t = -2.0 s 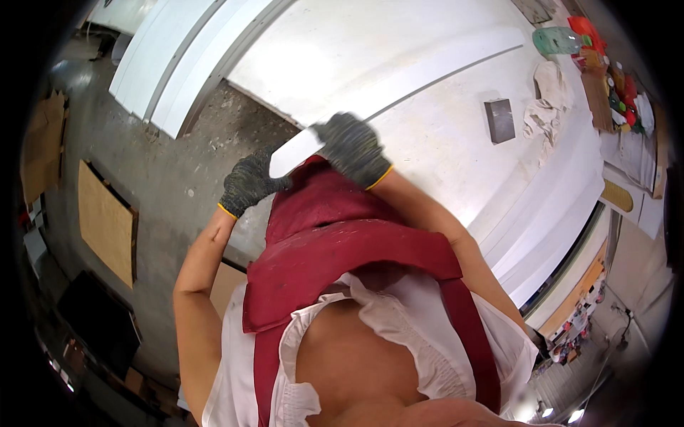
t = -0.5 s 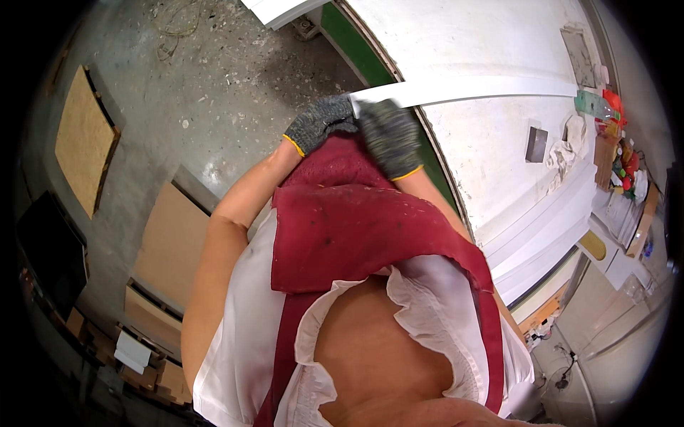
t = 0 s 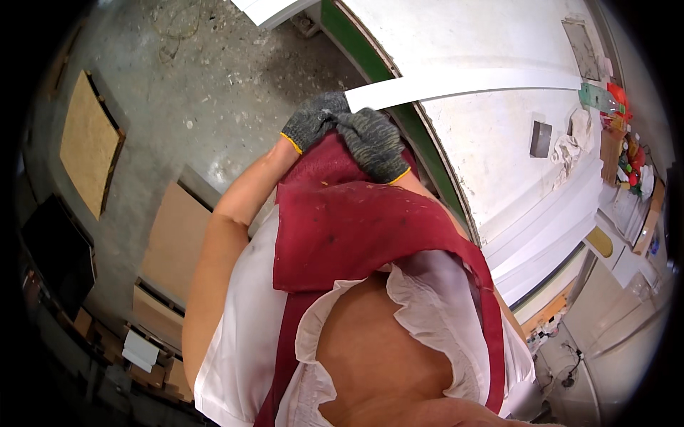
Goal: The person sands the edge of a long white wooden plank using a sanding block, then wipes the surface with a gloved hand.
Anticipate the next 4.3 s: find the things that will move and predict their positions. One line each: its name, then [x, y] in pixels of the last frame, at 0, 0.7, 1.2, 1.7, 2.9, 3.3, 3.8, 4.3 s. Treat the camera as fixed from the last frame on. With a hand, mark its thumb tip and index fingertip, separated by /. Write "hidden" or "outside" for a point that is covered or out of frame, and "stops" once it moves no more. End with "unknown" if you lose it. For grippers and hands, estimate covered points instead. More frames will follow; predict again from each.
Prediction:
long white wooden plank: [460, 81] [470, 80] [478, 83] [445, 80] [431, 72] [429, 72] [429, 79] [478, 78]
dark gray sanding block: [541, 140] [541, 140] [541, 140] [541, 140] [529, 72] [558, 69] [549, 64] [544, 71]
slim black utility knife: hidden hidden hidden [560, 81] [561, 123] stops
left hand: [340, 117]/[349, 103] [360, 108]/[365, 84] [345, 96]/[352, 89] [280, 125]/[289, 114] [286, 143]/[298, 111] [283, 146]/[297, 115] [286, 148]/[302, 117] [367, 118]/[375, 89]
right hand: [352, 122]/[346, 112] [366, 101]/[365, 91] [420, 88]/[418, 80] [553, 82]/[553, 79] [509, 75]/[511, 59] [542, 66]/[549, 57] [530, 61]/[538, 52] [531, 66]/[539, 59]

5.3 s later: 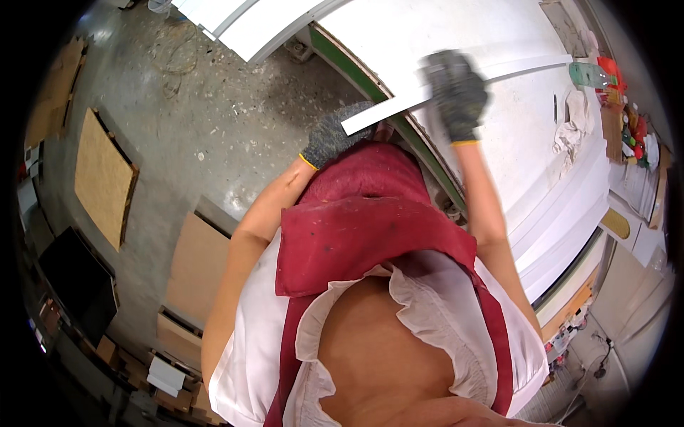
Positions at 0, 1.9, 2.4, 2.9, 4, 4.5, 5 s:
long white wooden plank: [470, 75] [454, 70] [432, 83] [429, 91] [424, 83] [421, 74] [423, 70]
dark gray sanding block: [437, 73] [484, 65] [528, 63] [533, 46] [535, 42] [535, 38] [543, 38]
left hand: [369, 131]/[371, 107] [351, 112]/[362, 103] [312, 144]/[319, 138] [316, 173]/[315, 152] [302, 184]/[298, 163] [297, 178]/[299, 162] [301, 172]/[304, 159]
right hand: [426, 79]/[421, 63] [465, 72]/[467, 55] [530, 67]/[534, 58] [531, 43]/[531, 36] [533, 43]/[538, 35] [533, 43]/[535, 31] [542, 41]/[544, 32]

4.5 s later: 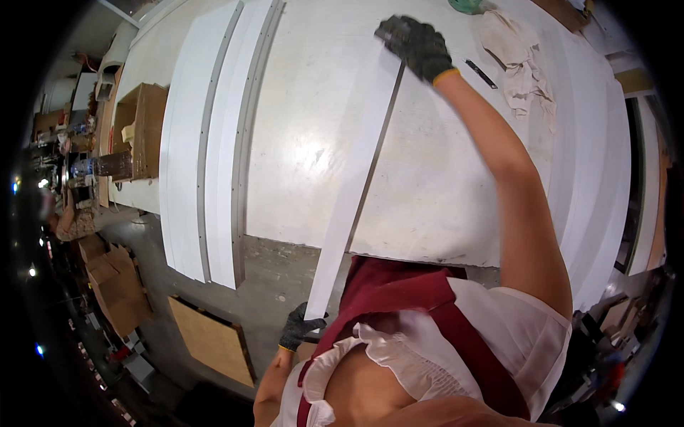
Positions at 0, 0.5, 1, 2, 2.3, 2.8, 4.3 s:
long white wooden plank: [359, 165] [357, 162] [359, 163] [354, 168] [356, 173] [361, 173] [355, 190]
dark gray sanding block: [390, 33] [396, 19] [403, 26] [388, 36] [365, 100] [392, 69] [390, 81]
left hand: [324, 322]/[320, 308] [321, 319]/[321, 306] [321, 321]/[321, 308] [322, 319]/[323, 305] [324, 320]/[325, 306] [324, 317]/[326, 304] [328, 312]/[328, 296]
right hand: [393, 42]/[380, 29] [396, 27]/[388, 15] [402, 33]/[399, 17] [385, 54]/[376, 42] [369, 116]/[355, 101] [396, 87]/[381, 67] [391, 96]/[379, 74]

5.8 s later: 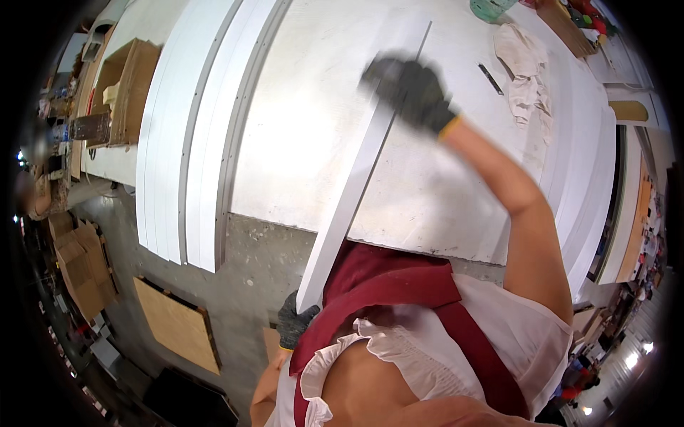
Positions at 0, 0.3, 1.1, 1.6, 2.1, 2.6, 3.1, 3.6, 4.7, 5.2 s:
long white wooden plank: [361, 162] [364, 150] [349, 171] [343, 176] [363, 143] [339, 145] [343, 147] [347, 154] [343, 174] [335, 179]
dark gray sanding block: [379, 79] [418, 10] [404, 62] [366, 105] [320, 269] [381, 9] [350, 94] [319, 198] [307, 287] [303, 287]
left hand: [317, 308]/[304, 292] [315, 307]/[301, 290] [313, 298]/[312, 280] [316, 300]/[309, 279] [310, 272]/[314, 260] [317, 295]/[320, 278] [317, 290]/[320, 272] [322, 279]/[323, 265] [330, 271]/[322, 255] [331, 263]/[331, 255]
right hand: [378, 90]/[367, 76] [416, 7]/[420, 1] [401, 44]/[398, 32] [367, 112]/[357, 100] [334, 282]/[314, 274] [370, 15]/[372, 6] [391, 7]/outside [327, 214]/[314, 200] [313, 289]/[301, 280] [314, 303]/[302, 287]

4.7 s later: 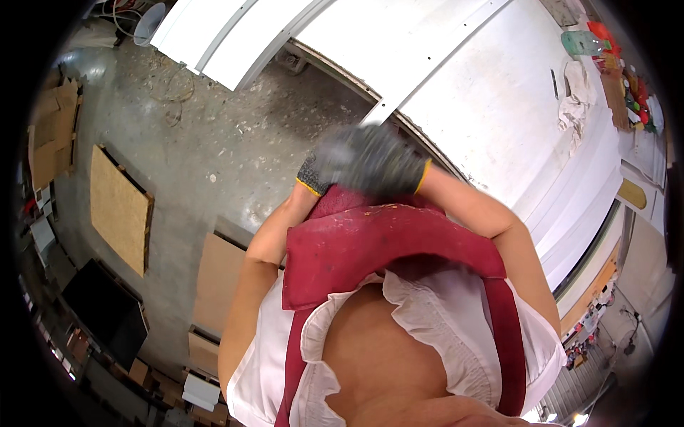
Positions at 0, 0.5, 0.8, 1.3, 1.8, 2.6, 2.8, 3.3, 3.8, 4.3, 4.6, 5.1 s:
long white wooden plank: [422, 69] [410, 71] [415, 71] [413, 67] [406, 81] [410, 68] [398, 73] [402, 75] [404, 77] [405, 78] [408, 78] [395, 85]
dark gray sanding block: [337, 155] [329, 155] [371, 77] [441, 23] [491, 9] [510, 2] [471, 20] [496, 3] [491, 5] [480, 11] [502, 3] [456, 50]
left hand: [353, 160]/[354, 137] [360, 150]/[360, 144] [365, 149]/[364, 137] [340, 132]/[363, 137] [302, 215]/[303, 191] [300, 213]/[306, 188] [295, 219]/[302, 193] [299, 207]/[307, 196] [300, 215]/[306, 203] [300, 220]/[306, 206] [298, 223]/[304, 208] [300, 226]/[304, 209]
right hand: [344, 159]/[333, 144] [334, 179]/[326, 156] [382, 91]/[366, 80] [443, 26]/[435, 15] [487, 9]/outside [503, 4]/outside [468, 28]/[468, 12] [491, 3]/outside [486, 10]/outside [473, 18]/[474, 5] [499, 6]/[503, 0] [453, 60]/[448, 49]

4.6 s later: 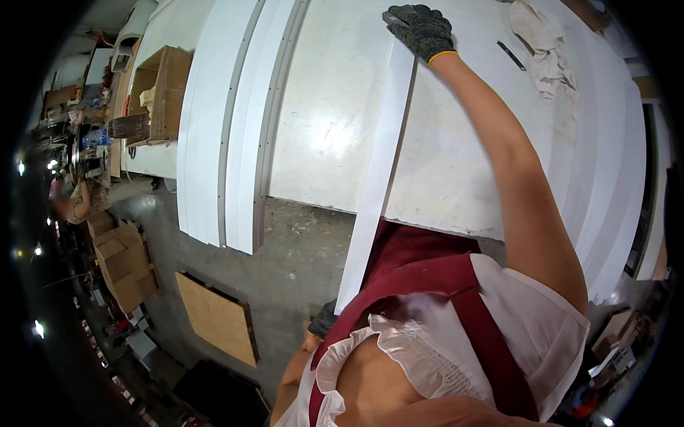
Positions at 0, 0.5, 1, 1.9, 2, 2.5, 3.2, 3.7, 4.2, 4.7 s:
long white wooden plank: [385, 149] [379, 163] [385, 151] [360, 162] [364, 158] [360, 178] [365, 165] [349, 188] [338, 215] [342, 195]
dark gray sanding block: [397, 19] [385, 123] [383, 170] [375, 104] [405, 54] [350, 184] [373, 86] [356, 147] [345, 195] [343, 197]
left hand: [348, 317]/[351, 302] [350, 319]/[351, 303] [351, 321]/[352, 303] [336, 278]/[343, 272] [331, 270]/[340, 266] [335, 270]/[337, 259] [328, 260]/[341, 251] [359, 269]/[348, 255] [347, 276]/[335, 260] [341, 276]/[337, 256]
right hand: [396, 26]/[395, 14] [388, 136]/[378, 128] [383, 189]/[378, 176] [380, 113]/[366, 101] [402, 56]/[400, 43] [358, 199]/[344, 190] [368, 93]/[373, 76] [348, 147]/[341, 131] [335, 194]/[330, 181] [340, 196]/[329, 189]

